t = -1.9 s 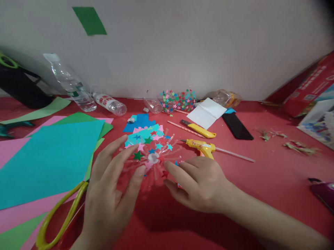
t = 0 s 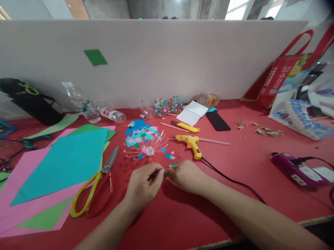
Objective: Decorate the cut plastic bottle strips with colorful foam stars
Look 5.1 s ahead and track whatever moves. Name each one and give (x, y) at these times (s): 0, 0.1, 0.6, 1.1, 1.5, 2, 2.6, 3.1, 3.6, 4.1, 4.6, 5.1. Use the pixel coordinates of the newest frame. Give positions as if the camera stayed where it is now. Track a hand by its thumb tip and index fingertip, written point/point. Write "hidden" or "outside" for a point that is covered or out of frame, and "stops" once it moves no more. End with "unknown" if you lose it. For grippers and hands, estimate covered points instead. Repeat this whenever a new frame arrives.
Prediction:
green foam star: hidden hidden hidden hidden hidden (180, 165) (180, 165) (178, 165) (169, 168) (170, 167) (165, 172) (149, 160)
yellow hot glue gun: (191, 142) (191, 142) (191, 142) (191, 142) (191, 142) (191, 142) (191, 142) (191, 142) (191, 142) (191, 142) (189, 140) (189, 132)
left hand: (161, 170)/(162, 176) (161, 170)/(162, 176) (163, 172)/(165, 178) (162, 172)/(164, 178) (161, 172)/(164, 173) (170, 179)/(169, 180) (166, 175)/(167, 179) (169, 171)/(169, 176) (170, 168)/(173, 173) (169, 169)/(169, 179) (162, 172)/(158, 183) (145, 164)/(147, 174)
right hand: (169, 176)/(171, 176) (170, 175)/(172, 178) (168, 178)/(170, 180) (171, 178)/(173, 181) (172, 174)/(174, 175) (187, 144)/(186, 145) (185, 162)/(186, 163) (182, 162)/(183, 164) (174, 171)/(175, 173) (174, 167)/(175, 171) (187, 143)/(195, 147) (191, 135)/(193, 139)

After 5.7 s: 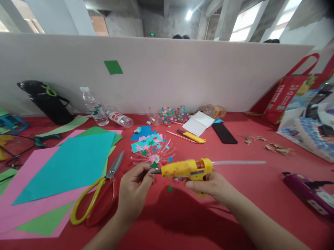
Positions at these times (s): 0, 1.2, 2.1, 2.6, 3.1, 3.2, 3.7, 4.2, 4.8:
green foam star: (154, 165) (153, 165) (154, 164) (156, 170) (172, 180) (171, 178) (173, 180) (173, 182) (178, 175)
yellow hot glue gun: (192, 169) (192, 174) (192, 175) (199, 173) (196, 144) (195, 147) (195, 153) stops
left hand: (152, 170)/(154, 178) (152, 169)/(153, 178) (151, 169)/(153, 178) (152, 175)/(155, 180) (168, 182)/(169, 193) (169, 179)/(169, 189) (170, 180)/(168, 190) (170, 182)/(168, 189) (159, 176)/(159, 172)
right hand: (185, 183)/(180, 178) (181, 185)/(179, 177) (180, 185)/(182, 176) (186, 177)/(194, 180) (194, 152)/(197, 156) (194, 153)/(200, 160) (194, 154)/(200, 161) (178, 183)/(175, 183) (179, 176)/(182, 180)

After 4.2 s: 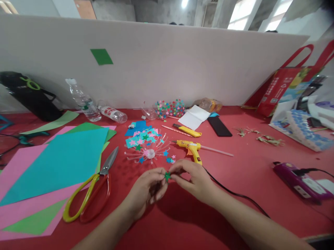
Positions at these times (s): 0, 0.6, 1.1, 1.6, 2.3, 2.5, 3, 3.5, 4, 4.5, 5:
green foam star: (168, 176) (172, 169) (154, 168) (153, 166) (147, 166) (145, 169) (147, 170) (148, 170) stops
left hand: (164, 176)/(163, 183) (153, 171)/(153, 167) (143, 168)/(150, 163) (140, 172)/(149, 162) (140, 171)/(146, 159) (139, 169)/(143, 158) (142, 172)/(146, 166) (144, 174)/(150, 169) (145, 175)/(152, 171) (146, 174)/(152, 172) (147, 172)/(150, 171)
right hand: (172, 176)/(169, 177) (173, 169)/(176, 173) (160, 166)/(160, 171) (159, 163)/(158, 169) (152, 168)/(152, 170) (150, 173)/(147, 174) (150, 170)/(149, 173) (153, 170)/(154, 174) (155, 170)/(155, 173) stops

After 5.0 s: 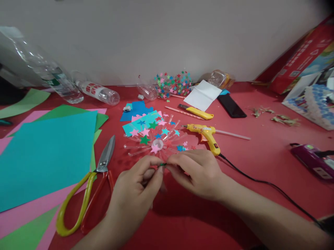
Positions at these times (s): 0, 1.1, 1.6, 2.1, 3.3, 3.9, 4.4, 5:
clear plastic bottle top cut into strips with stars: (158, 143) (155, 146) (153, 148) (155, 144) (154, 149) (153, 150) (156, 152) (161, 145)
green foam star: (163, 165) (163, 161) hidden hidden hidden hidden (160, 161) (163, 156)
left hand: (161, 169)/(163, 167) (160, 159)/(162, 165) (163, 160)/(163, 163) (161, 152)/(163, 158) (159, 156)/(162, 163) (158, 155)/(162, 159) (154, 156)/(159, 167) (160, 158)/(163, 157)
right hand: (171, 166)/(170, 169) (172, 166)/(168, 165) (172, 165)/(166, 164) (172, 158)/(168, 154) (175, 164)/(171, 159) (175, 165)/(170, 161) (173, 166)/(166, 159) (171, 159)/(164, 148)

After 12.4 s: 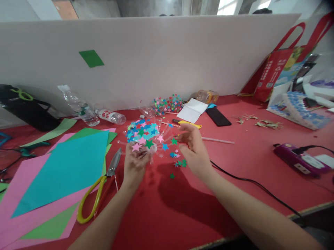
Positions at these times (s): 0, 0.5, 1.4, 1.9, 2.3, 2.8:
right hand: (180, 148)/(176, 131) (166, 163)/(161, 148) (167, 159)/(165, 143) (183, 142)/(180, 140) (187, 161)/(187, 162) (186, 159)/(184, 163)

